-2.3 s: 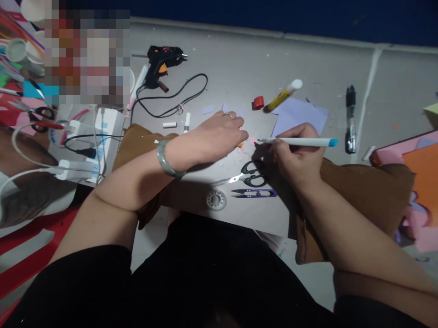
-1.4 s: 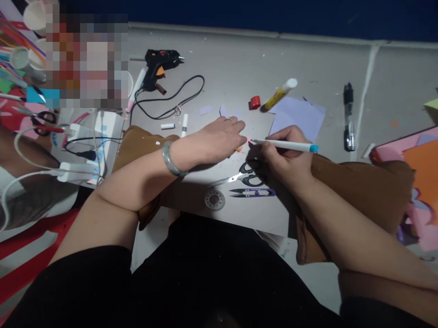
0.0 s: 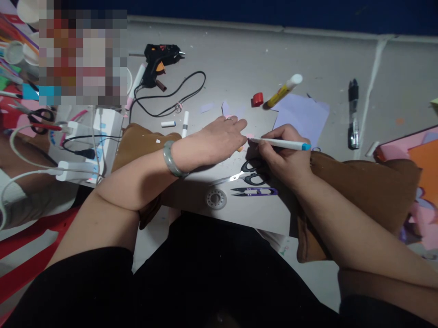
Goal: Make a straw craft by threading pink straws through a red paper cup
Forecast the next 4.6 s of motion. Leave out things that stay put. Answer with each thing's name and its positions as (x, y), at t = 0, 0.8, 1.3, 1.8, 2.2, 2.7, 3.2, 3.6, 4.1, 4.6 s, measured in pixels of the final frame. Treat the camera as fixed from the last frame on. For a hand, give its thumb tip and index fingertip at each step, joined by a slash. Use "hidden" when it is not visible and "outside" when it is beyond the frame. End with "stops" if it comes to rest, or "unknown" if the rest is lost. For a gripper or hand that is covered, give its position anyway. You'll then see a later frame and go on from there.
white marker with blue end: (282, 143) (286, 142) (289, 143) (290, 142) (288, 141) (290, 142) (288, 143) (287, 143) (290, 143) (322, 150)
orange marker cap: (240, 149) (240, 149) (240, 149) (240, 149) (240, 149) (240, 149) (240, 149) (240, 149) (240, 149) (248, 134)
left hand: (236, 143)/(238, 144) (235, 142)/(237, 145) (236, 143)/(238, 144) (235, 143)/(237, 145) (236, 143)/(238, 144) (235, 143)/(238, 143) (235, 143)/(239, 143) (237, 143)/(238, 143) (236, 143)/(240, 145) (243, 134)/(241, 140)
right hand: (259, 140)/(266, 144) (263, 139)/(270, 142) (266, 141)/(273, 144) (263, 139)/(273, 144) (265, 138)/(273, 142) (265, 139)/(274, 142) (265, 141)/(272, 145) (264, 139)/(272, 142) (265, 139)/(273, 142) (298, 142)/(299, 138)

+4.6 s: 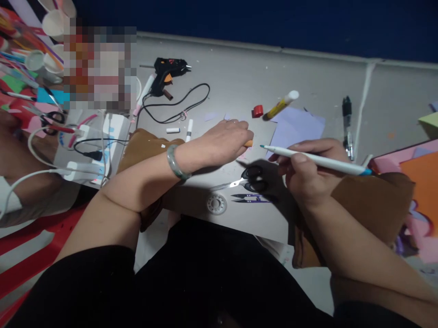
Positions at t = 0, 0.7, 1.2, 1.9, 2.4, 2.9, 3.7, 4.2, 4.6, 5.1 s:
white marker with blue end: (316, 160) (299, 155) (279, 160) (297, 175) (241, 166) (212, 158) hidden hidden (196, 141) (196, 141)
orange marker cap: (248, 143) (253, 149) hidden hidden hidden hidden hidden hidden (189, 135) (189, 135)
left hand: (243, 142)/(241, 148) (266, 161)/(255, 160) (279, 143)/(243, 153) (274, 151)/(246, 158) (221, 149)/(212, 147) (198, 147)/(198, 144) (272, 144)/(264, 157) (265, 137)/(250, 149) (250, 150)/(246, 156) (282, 165)/(265, 168)
right hand: (294, 152)/(295, 149) (273, 155)/(279, 151) (284, 145)/(283, 156) (289, 148)/(280, 156) outside outside (265, 148)/(282, 144) (291, 121)/(296, 127) (280, 126)/(290, 132) (281, 137)/(282, 117)

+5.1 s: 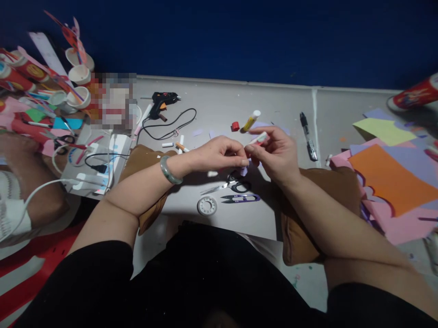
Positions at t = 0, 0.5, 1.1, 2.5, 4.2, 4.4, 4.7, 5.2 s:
bundle of pink and white straws: (249, 147) (238, 140) (236, 131) (232, 137) (237, 141) (232, 135) (235, 137) (237, 148)
left hand: (251, 163)/(242, 168) (256, 147)/(239, 156) (231, 141)/(220, 142) (239, 139)/(232, 135) (229, 146)/(231, 147) (230, 138)/(228, 139) (239, 141)/(234, 141) (240, 151)/(235, 151)
right hand: (247, 142)/(249, 129) (243, 153)/(245, 153) (240, 151)/(241, 152) (250, 142)/(251, 152) (254, 137)/(262, 153) (261, 132)/(259, 140) (255, 134)/(252, 136) (248, 140)/(254, 141)

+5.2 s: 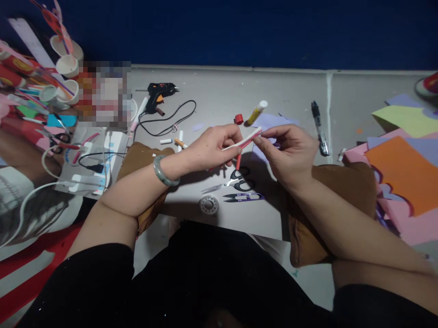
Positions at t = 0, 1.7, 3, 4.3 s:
bundle of pink and white straws: (241, 145) (239, 148) (233, 137) (240, 146)
purple thread snips: (244, 196) (244, 196) (245, 153) (264, 149)
left hand: (244, 148)/(239, 148) (241, 156)/(241, 147) (245, 142)/(245, 136) (258, 142)/(240, 146)
right hand: (253, 136)/(260, 136) (343, 238)/(342, 230) (240, 158)/(235, 156) (259, 148)/(250, 159)

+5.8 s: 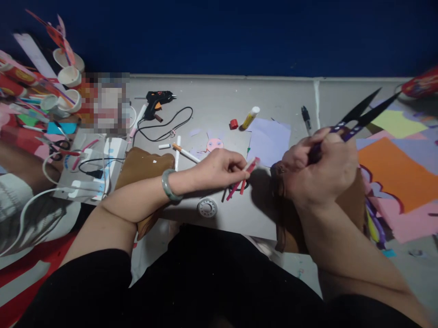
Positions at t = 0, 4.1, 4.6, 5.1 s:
bundle of pink and white straws: (242, 177) (202, 121) (199, 118) (214, 131)
purple thread snips: (352, 125) hidden (223, 200) (259, 160)
left hand: (249, 175)/(238, 178) (209, 95)/(213, 105) (199, 93)/(204, 100) (221, 109)/(229, 113)

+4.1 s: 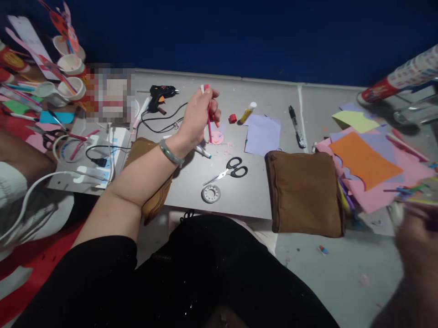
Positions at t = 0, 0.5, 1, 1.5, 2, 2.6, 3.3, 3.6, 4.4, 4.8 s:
bundle of pink and white straws: (209, 111) (206, 108) (220, 120) (215, 120) (218, 119) (230, 123) (227, 123) stops
purple thread snips: hidden (227, 183) (257, 149) (259, 145) (259, 145) hidden hidden hidden hidden hidden
roll of clear tape: (211, 193) (211, 193) (211, 193) (211, 193) (246, 129) (250, 120) (249, 126) (248, 128) stops
left hand: (217, 87)/(219, 97) (208, 85)/(213, 91) (227, 100)/(235, 103) (226, 86)/(236, 101) (243, 107)/(237, 115) (245, 119)/(233, 129) (251, 128)/(247, 124) (250, 133)/(243, 130) (243, 127)/(241, 130) (238, 128)/(239, 130)

